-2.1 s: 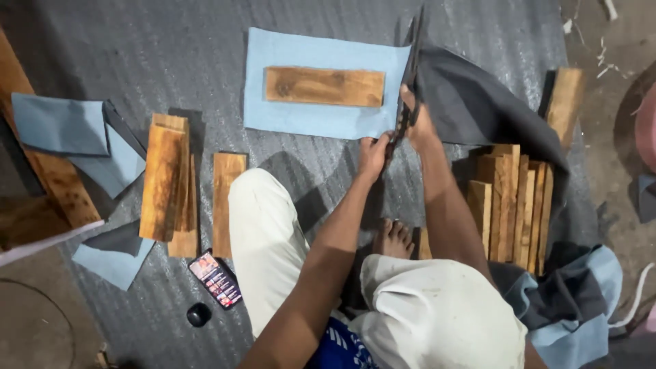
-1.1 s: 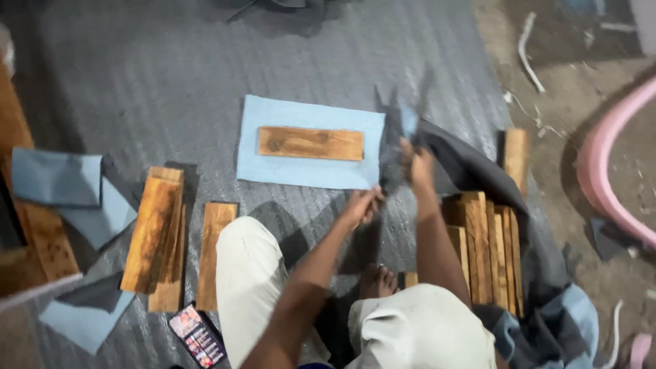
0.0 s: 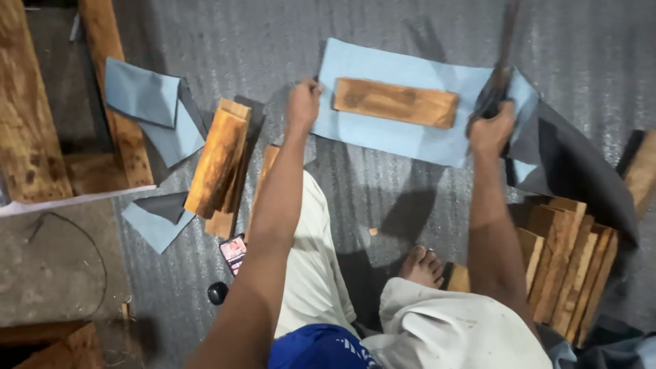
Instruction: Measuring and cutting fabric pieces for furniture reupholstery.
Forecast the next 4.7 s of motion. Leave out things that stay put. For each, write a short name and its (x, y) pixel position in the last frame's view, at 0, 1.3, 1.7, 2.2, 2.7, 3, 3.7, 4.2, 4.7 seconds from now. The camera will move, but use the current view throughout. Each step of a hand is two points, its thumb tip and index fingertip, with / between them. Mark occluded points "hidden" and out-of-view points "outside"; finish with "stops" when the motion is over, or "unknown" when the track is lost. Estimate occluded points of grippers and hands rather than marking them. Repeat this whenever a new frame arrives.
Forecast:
large black-handled scissors: (499, 77) (477, 238) (462, 236) (460, 214) (453, 191) (454, 181) (438, 168) (431, 165) (433, 167)
short wooden template plank: (396, 103) (447, 104) (428, 106) (388, 86) (385, 90) (391, 89) stops
light blue rectangular fabric piece: (400, 105) (445, 106) (424, 109) (390, 91) (387, 97) stops
left hand: (320, 90)/(316, 90) (431, 77)/(431, 52) (430, 63)/(425, 51) (411, 84)/(410, 50) (410, 87)/(412, 55) (411, 86)/(413, 56) (423, 110)/(438, 83) (425, 110)/(439, 82) (430, 109)/(442, 81)
right hand: (482, 115)/(491, 104) (422, 321)/(441, 317) (445, 262)/(464, 262) (457, 246)/(495, 235) (465, 223)/(486, 204) (467, 209)/(489, 190) (451, 194)/(466, 168) (454, 194)/(467, 170) (449, 197)/(465, 172)

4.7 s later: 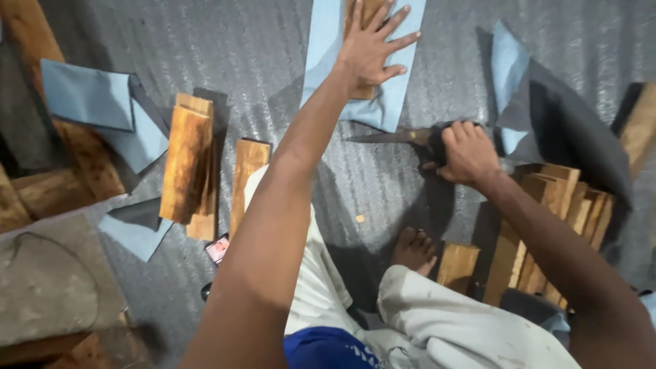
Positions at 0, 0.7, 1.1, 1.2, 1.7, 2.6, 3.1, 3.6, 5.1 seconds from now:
large black-handled scissors: (414, 136) (409, 138) (418, 139) (414, 137) (409, 137) (400, 135) (396, 130) (378, 132) (375, 132)
right hand: (433, 168)/(450, 139) (426, 167)/(445, 142) (434, 165)/(452, 147) (432, 164)/(448, 145) (425, 161)/(442, 143) (420, 161)/(434, 137) (410, 156)/(429, 137) (404, 153)/(414, 132) (403, 157)/(412, 137)

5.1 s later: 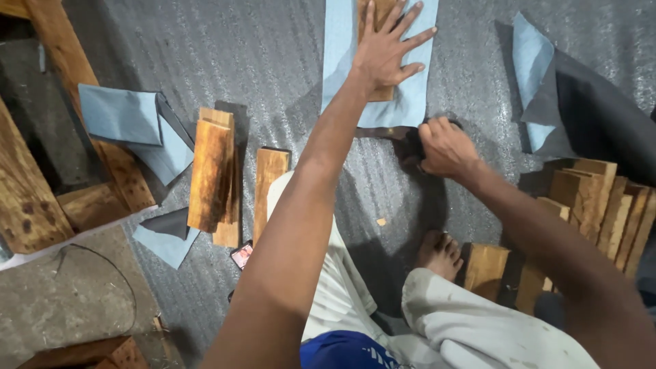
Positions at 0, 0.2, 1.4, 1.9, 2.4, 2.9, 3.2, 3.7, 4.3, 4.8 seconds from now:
large black-handled scissors: (392, 133) (397, 133) (373, 126) (376, 126) (340, 107) (335, 127) (388, 152) (424, 170) stops
short wooden template plank: (378, 44) (378, 44) (378, 44) (378, 44) (378, 44) (378, 44) (378, 44) (378, 44) (472, 46) (512, 116)
light blue rectangular fabric piece: (378, 50) (378, 50) (378, 50) (378, 50) (378, 50) (378, 50) (378, 50) (371, 16) (375, 24) (330, 18)
left hand: (424, 66)/(436, 30) (425, 66)/(436, 30) (429, 64)/(442, 27) (429, 65)/(441, 28) (433, 61)/(449, 21) (435, 63)/(449, 23) (440, 66)/(453, 21) (341, 87)/(312, 62) (341, 69)/(333, 63) (283, 51)/(252, 52)
right hand: (421, 157)/(430, 136) (429, 156)/(436, 138) (377, 159)/(400, 133) (377, 154)/(388, 125) (382, 146)/(390, 124) (370, 147)/(363, 122) (413, 178)/(412, 157) (380, 101)/(402, 65) (457, 111)/(484, 71) (471, 122)/(485, 105)

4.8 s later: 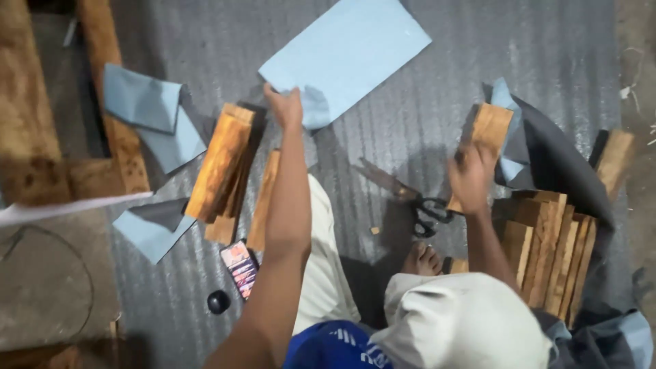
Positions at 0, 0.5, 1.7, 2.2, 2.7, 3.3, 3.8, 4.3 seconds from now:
short wooden template plank: (481, 156) (495, 148) (495, 148) (495, 148) (495, 148) (495, 148) (495, 148) (464, 167)
light blue rectangular fabric piece: (345, 56) (346, 39) (397, 102) (397, 98) (399, 98) (411, 105) outside outside
long grey and blue fabric strip: (559, 154) (559, 154) (559, 154) (559, 154) (559, 154) (559, 154) (559, 154) (583, 187)
left hand: (294, 79)/(265, 75) (290, 94)/(286, 97) (311, 99)/(308, 96) (320, 96)/(311, 98) (327, 100)/(316, 101) (337, 91)/(335, 83) outside (466, 199)/(446, 162)
right hand: (450, 156)/(463, 143) (423, 29)/(429, 23) (456, 98)/(462, 95) (459, 92)/(465, 90) (468, 94)/(482, 85) (474, 98)/(485, 91) unknown

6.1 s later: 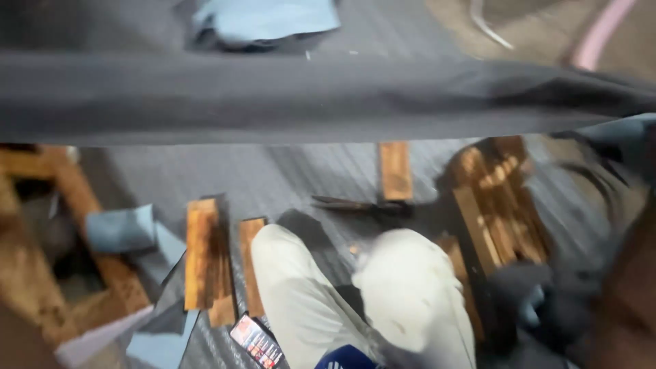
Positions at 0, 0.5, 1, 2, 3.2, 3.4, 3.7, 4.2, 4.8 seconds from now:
short wooden template plank: (395, 169) (395, 169) (395, 169) (395, 169) (427, 145) (420, 163) (419, 162) (405, 160) (393, 160)
long grey and blue fabric strip: hidden (322, 176) (314, 124) (256, 95) (334, 110) (343, 107) (376, 92) (400, 90) (390, 92)

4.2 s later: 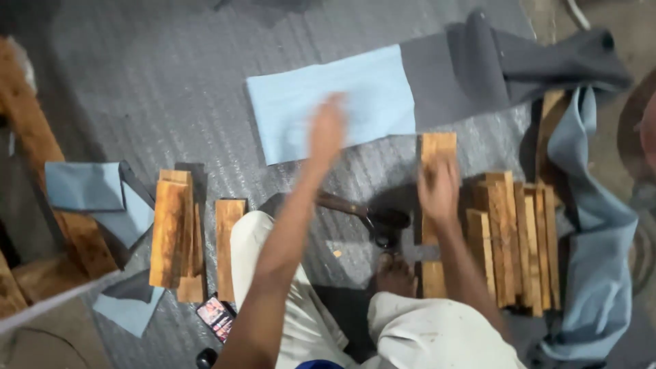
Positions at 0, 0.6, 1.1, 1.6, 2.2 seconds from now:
long grey and blue fabric strip: (451, 80) (438, 78) (444, 75) (434, 84) (438, 77)
left hand: (343, 116)/(342, 96) (269, 121)/(259, 122) (273, 122)/(269, 128) (248, 139)/(235, 136) (286, 134)/(261, 113)
right hand: (421, 170)/(430, 156) (415, 90)/(419, 86) (425, 87)/(428, 85) (408, 100)/(414, 101) (345, 116)/(350, 87)

